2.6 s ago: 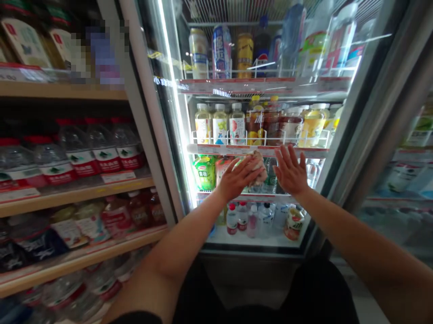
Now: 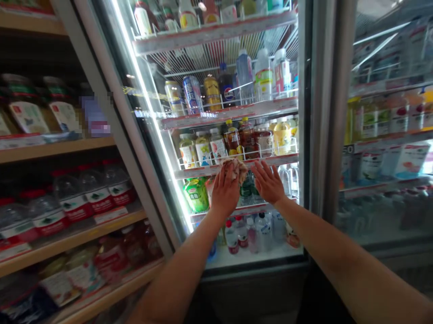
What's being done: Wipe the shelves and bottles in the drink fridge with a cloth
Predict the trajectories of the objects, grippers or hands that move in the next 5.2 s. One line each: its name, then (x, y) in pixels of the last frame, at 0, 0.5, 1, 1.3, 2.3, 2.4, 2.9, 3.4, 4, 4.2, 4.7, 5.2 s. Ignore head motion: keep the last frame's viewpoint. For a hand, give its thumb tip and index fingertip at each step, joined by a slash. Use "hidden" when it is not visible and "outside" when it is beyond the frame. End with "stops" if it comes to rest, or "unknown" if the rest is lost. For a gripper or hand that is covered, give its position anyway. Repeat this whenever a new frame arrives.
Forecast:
crumpled beige and brown cloth: (233, 172) (230, 170) (225, 169) (228, 175) (224, 185) (221, 184) (219, 178) (212, 184) (216, 198) (212, 190) (207, 195) (196, 202)
left hand: (237, 186)/(240, 170) (232, 184)/(236, 167) (229, 183)/(230, 166) (230, 189)/(233, 172) (230, 200)/(229, 183) (228, 199)/(224, 181) (225, 192)/(222, 175) (220, 196)/(215, 180) (223, 210)/(219, 195) (221, 204)/(216, 190) (217, 208)/(212, 195) (205, 211)/(200, 197)

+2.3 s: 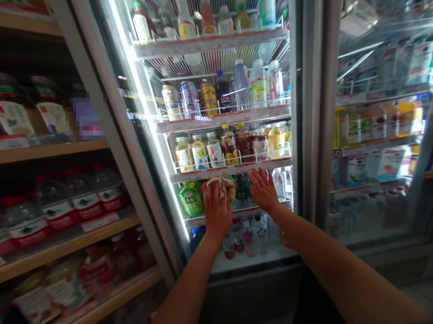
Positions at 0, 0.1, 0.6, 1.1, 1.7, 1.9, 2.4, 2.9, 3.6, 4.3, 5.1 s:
crumpled beige and brown cloth: (221, 188) (218, 187) (216, 181) (209, 187) (213, 202) (209, 193) (204, 198) (192, 206) (176, 177) (199, 169) (220, 187)
left hand: (227, 203)/(226, 186) (225, 202)/(221, 185) (222, 195)/(219, 178) (217, 199)/(212, 184) (220, 214)/(216, 198) (218, 208)/(213, 193) (214, 212)/(209, 198) (202, 215)/(196, 201) (191, 188)/(184, 176) (213, 181)/(207, 168) (230, 199)/(226, 182)

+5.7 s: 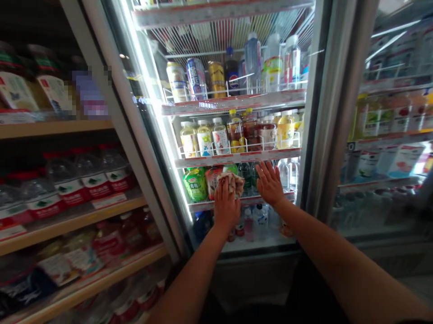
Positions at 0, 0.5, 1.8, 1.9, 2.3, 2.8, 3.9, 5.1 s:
crumpled beige and brown cloth: (231, 184) (221, 196) (200, 213) (199, 211) (205, 208) (224, 195) (242, 195) (237, 188)
left hand: (236, 199)/(233, 181) (224, 208)/(223, 192) (206, 223)/(203, 209) (207, 222)/(202, 207) (214, 218)/(210, 203) (231, 211)/(225, 193) (244, 209)/(244, 191) (200, 189)/(197, 175)
right hand: (259, 180)/(257, 166) (258, 180)/(258, 167) (258, 181)/(257, 167) (258, 181)/(258, 168) (258, 181)/(257, 167) (259, 182)/(257, 168) (261, 185)/(258, 171) (243, 196)/(232, 187)

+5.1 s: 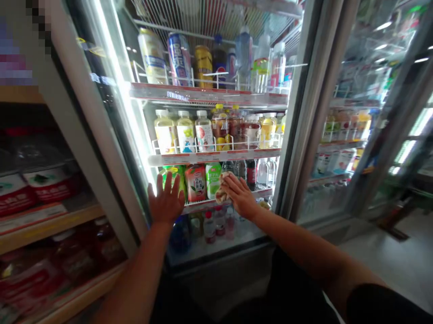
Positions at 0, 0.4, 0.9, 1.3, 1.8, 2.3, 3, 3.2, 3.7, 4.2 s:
crumpled beige and brown cloth: (225, 188) (223, 186) (217, 180) (198, 180) (209, 176) (224, 173) (241, 170) (246, 174) (260, 171) (264, 180)
right hand: (231, 196)/(220, 187) (229, 191)/(216, 185) (225, 183)/(211, 172) (204, 186)/(190, 178) (213, 182)/(199, 175) (228, 176)/(216, 169) (244, 173)/(233, 167) (249, 176)/(239, 170) (261, 173)/(254, 168) (266, 182)/(259, 176)

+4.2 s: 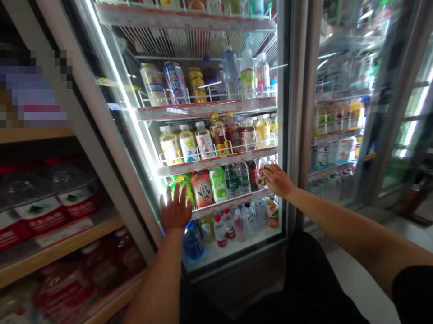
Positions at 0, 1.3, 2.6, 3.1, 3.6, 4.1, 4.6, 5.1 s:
crumpled beige and brown cloth: (265, 177) (223, 197) (190, 174) (190, 169) (206, 168) (222, 154) (231, 160) (244, 154)
right hand: (267, 179)/(259, 174) (228, 200)/(216, 194) (192, 179)/(181, 173) (193, 172)/(181, 167) (207, 170)/(196, 165) (226, 158)/(214, 154) (236, 159)/(223, 155) (247, 156)/(236, 152)

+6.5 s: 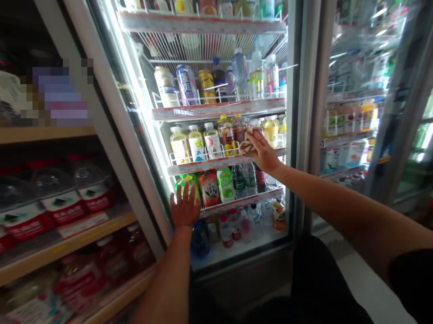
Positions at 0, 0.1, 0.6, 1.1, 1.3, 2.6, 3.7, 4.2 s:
crumpled beige and brown cloth: (249, 143) (246, 141) (231, 142) (218, 154) (214, 154) (183, 165) (182, 169) (181, 152)
right hand: (255, 148)/(245, 130) (253, 145)/(241, 128) (240, 146)/(225, 133) (223, 153)/(209, 144) (218, 156)/(204, 148) (187, 171)/(174, 158) (185, 178)/(178, 177) (186, 159)/(173, 157)

